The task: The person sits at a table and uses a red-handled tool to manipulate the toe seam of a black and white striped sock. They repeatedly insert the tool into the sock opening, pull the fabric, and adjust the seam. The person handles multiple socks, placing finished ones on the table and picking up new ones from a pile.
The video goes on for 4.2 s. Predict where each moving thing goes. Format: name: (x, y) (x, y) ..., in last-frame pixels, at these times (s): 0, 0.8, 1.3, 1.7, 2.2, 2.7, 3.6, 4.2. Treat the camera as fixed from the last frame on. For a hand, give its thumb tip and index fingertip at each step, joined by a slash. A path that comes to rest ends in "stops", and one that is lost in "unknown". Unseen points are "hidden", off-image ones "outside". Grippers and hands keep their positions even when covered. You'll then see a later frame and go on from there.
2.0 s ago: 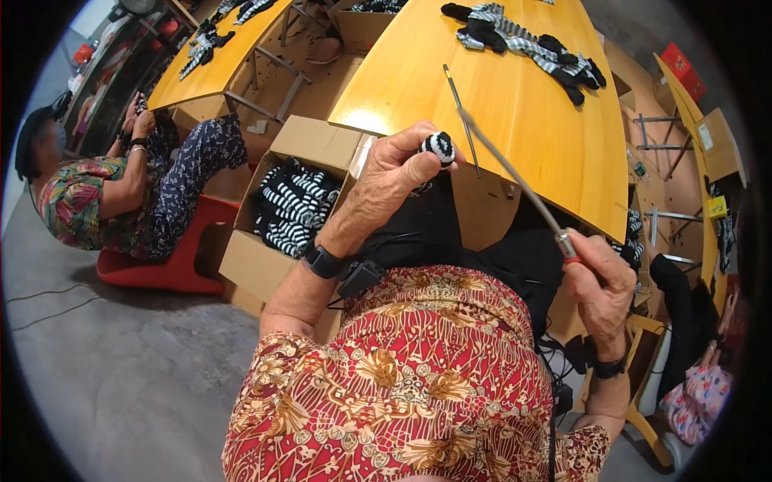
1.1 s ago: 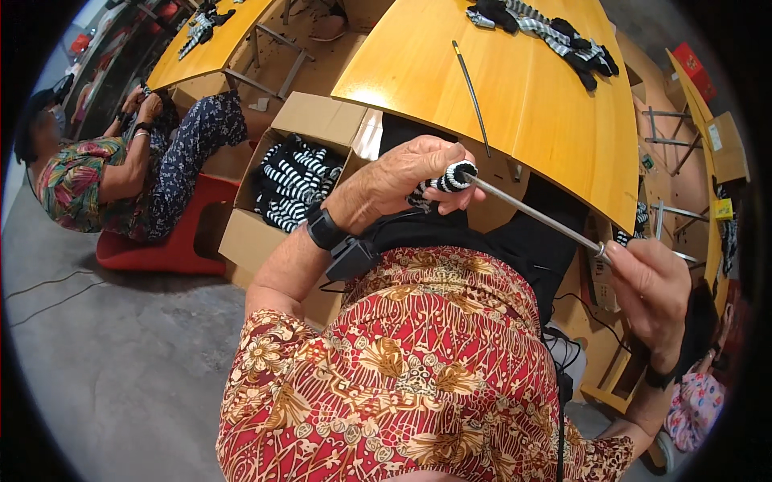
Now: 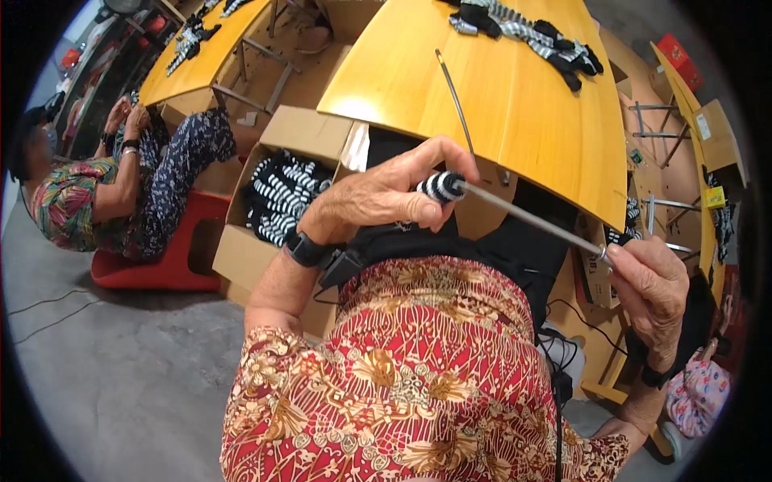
black and white striped sock: (438, 188) (448, 170) (438, 175) (442, 178) (442, 163) (423, 127) (406, 96) (439, 64)
red-handled screwdriver: (555, 229) (563, 193) (553, 227) (540, 227) (538, 213) (520, 117) (477, 177) (498, 161)
left hand: (452, 216)/(475, 181) (445, 154)/(475, 178) (435, 158)/(462, 177) (452, 149)/(469, 176) (442, 156)/(452, 163) (409, 83)/(438, 99) (381, 75)/(399, 76) (432, 41)/(434, 25)
right hand: (617, 279)/(616, 250) (597, 277)/(601, 235) (614, 279)/(614, 252) (602, 280)/(596, 245) (609, 268)/(601, 241) (550, 151)/(551, 131) (511, 246)/(510, 206) (523, 242)/(526, 202)

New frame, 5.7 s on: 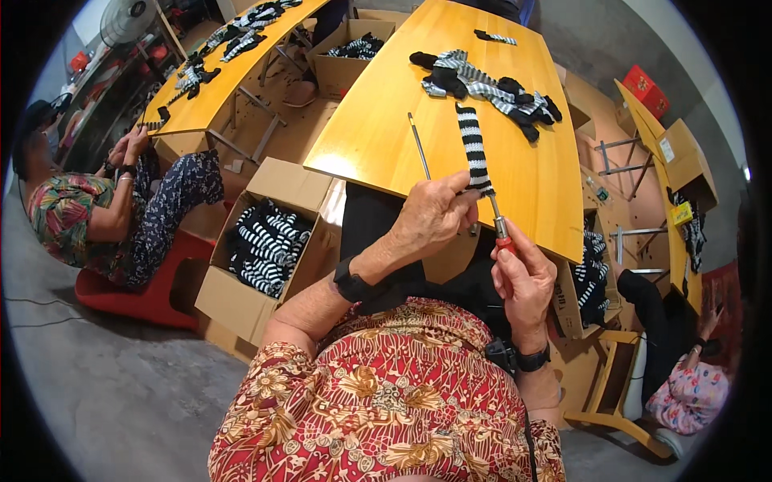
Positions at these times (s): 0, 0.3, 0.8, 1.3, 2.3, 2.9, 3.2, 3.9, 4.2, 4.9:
black and white striped sock: (474, 151) (441, 158) (403, 122) (409, 108) (446, 104) (437, 109) (449, 139) (416, 151) (419, 157) (441, 149)
red-handled screwdriver: (495, 205) (471, 212) (456, 214) (458, 194) (471, 203) (469, 205) (475, 203) (459, 222) (455, 221) (466, 219)
left hand: (472, 190)/(472, 198) (418, 121)/(457, 112) (378, 93)/(409, 78) (395, 96)/(415, 75) (440, 135)/(449, 119) (432, 144)/(425, 113) (447, 167)/(445, 124) (400, 104)/(420, 94) (422, 113)/(423, 93) (462, 135)/(456, 113)
right hand: (505, 253)/(505, 223) (494, 262)/(488, 228) (479, 282)/(474, 248) (482, 268)/(477, 232) (491, 265)/(484, 230) (489, 262)/(480, 229) (494, 253)/(482, 224) (484, 278)/(474, 246) (481, 274)/(470, 243) (479, 260)/(474, 226)

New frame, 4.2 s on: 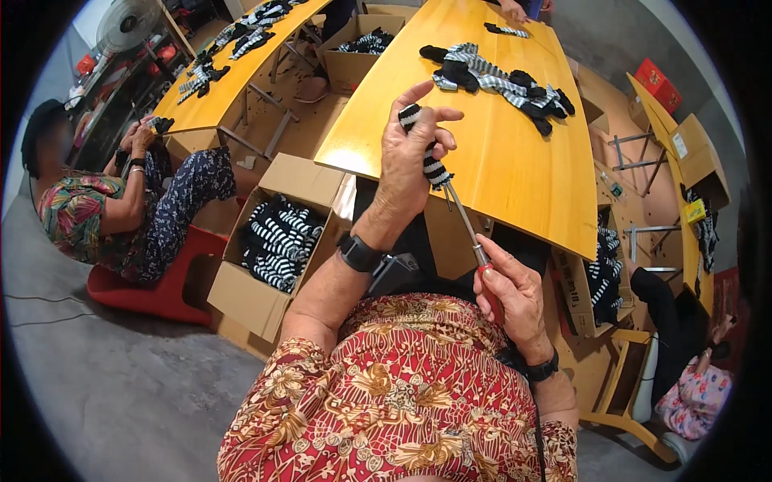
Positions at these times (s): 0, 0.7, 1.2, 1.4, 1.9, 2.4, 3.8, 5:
black and white striped sock: (428, 152) (451, 143) (435, 147) (434, 141) (442, 104) (447, 122) (445, 112) (455, 145)
red-handled screwdriver: (466, 217) (476, 214) (474, 206) (474, 205) (477, 189) (476, 200) (475, 195) (485, 197)
left hand: (429, 107)/(430, 87) (471, 129)/(465, 107) (386, 89)/(420, 73) (381, 82)/(427, 67) (391, 61)/(430, 39) (422, 74)/(473, 60) (423, 88)/(496, 82) (421, 84)/(452, 81)
right hand: (491, 270)/(481, 239) (490, 257)/(485, 222) (490, 254)/(488, 216) (488, 257)/(488, 222) (480, 249)/(483, 209) (483, 245)/(480, 204) (476, 241)/(476, 210) (497, 236)/(504, 207)

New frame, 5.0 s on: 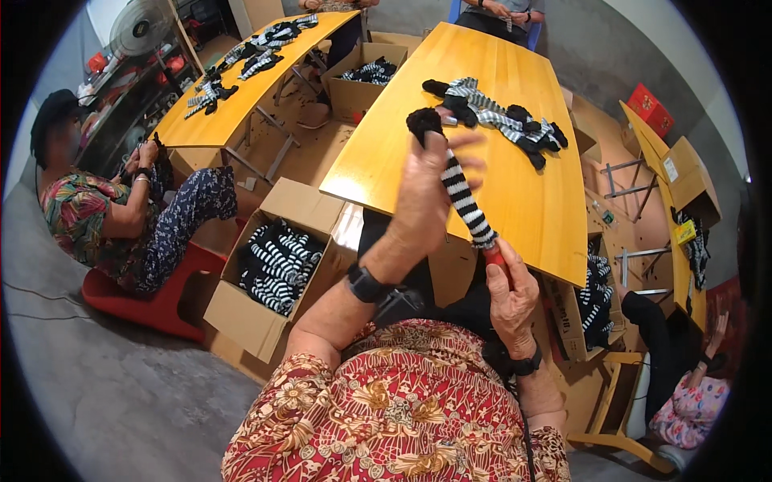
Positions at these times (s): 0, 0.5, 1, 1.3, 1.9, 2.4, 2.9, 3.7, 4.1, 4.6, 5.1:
black and white striped sock: (455, 181) (455, 192) (437, 176) (452, 172) (457, 184) (470, 194) (472, 176) (486, 173) (467, 191) (467, 197) (471, 192)
red-handled screwdriver: (480, 229) (488, 237) (479, 227) (480, 220) (485, 232) (481, 233) (484, 225) (504, 224) (500, 244) (490, 251) (495, 242)
left hand: (427, 124)/(453, 121) (443, 133)/(446, 106) (404, 122)/(426, 111) (426, 133)/(438, 128) (418, 142)/(428, 135) (463, 162)/(475, 160) (454, 141)/(468, 140) (433, 177)/(424, 110) (419, 163)/(418, 146) (441, 159)/(444, 136) (437, 150)/(451, 150)
right hand: (490, 265)/(498, 238) (503, 274)/(504, 247) (508, 272)/(499, 246) (493, 271)/(499, 245) (496, 280)/(500, 247) (487, 277)/(494, 250) (485, 273)/(493, 243) (507, 272)/(502, 244) (521, 289)/(501, 266) (509, 292)/(496, 267) (499, 293)/(508, 268)

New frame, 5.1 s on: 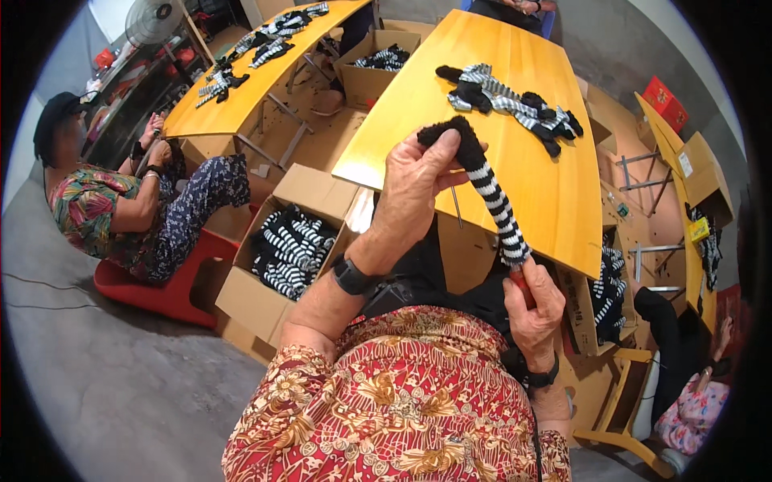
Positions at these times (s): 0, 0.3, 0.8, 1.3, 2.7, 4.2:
black and white striped sock: (482, 178) (499, 181) (477, 178) (480, 194) (478, 192) (473, 201)
red-handled screwdriver: (507, 230) (510, 223) (501, 223) (500, 241) (505, 238) (492, 244)
left hand: (447, 135)/(462, 135) (480, 153)/(481, 150) (456, 140)/(467, 144) (446, 173)/(449, 137) (445, 152)/(456, 143) (442, 158)/(451, 156)
right hand: (510, 283)/(519, 257) (508, 270)/(518, 248) (511, 274)/(511, 248) (530, 280)/(514, 260) (518, 284)/(526, 264) (511, 283)/(502, 269)

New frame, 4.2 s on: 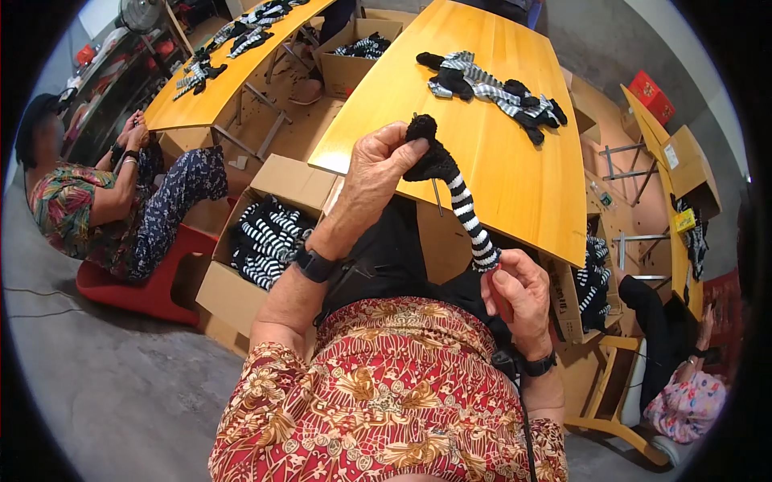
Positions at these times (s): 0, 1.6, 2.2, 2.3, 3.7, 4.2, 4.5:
black and white striped sock: (457, 187) (464, 160) (459, 160) (465, 159) (460, 182) (453, 185) (451, 186)
red-handled screwdriver: (476, 231) (484, 217) (478, 214) (480, 214) (476, 224) (477, 222) (472, 226)
left hand: (424, 143)/(433, 140) (411, 98)/(433, 99) (444, 118)/(460, 100) (445, 116)/(460, 100) (426, 121)/(435, 121) (418, 120)/(428, 121) (405, 125)/(419, 111)
right hand: (497, 271)/(488, 257) (490, 269)/(496, 250) (487, 260)/(491, 245) (488, 259)/(491, 244) (490, 259)/(488, 223) (497, 257)/(489, 227) (482, 260)/(488, 221)

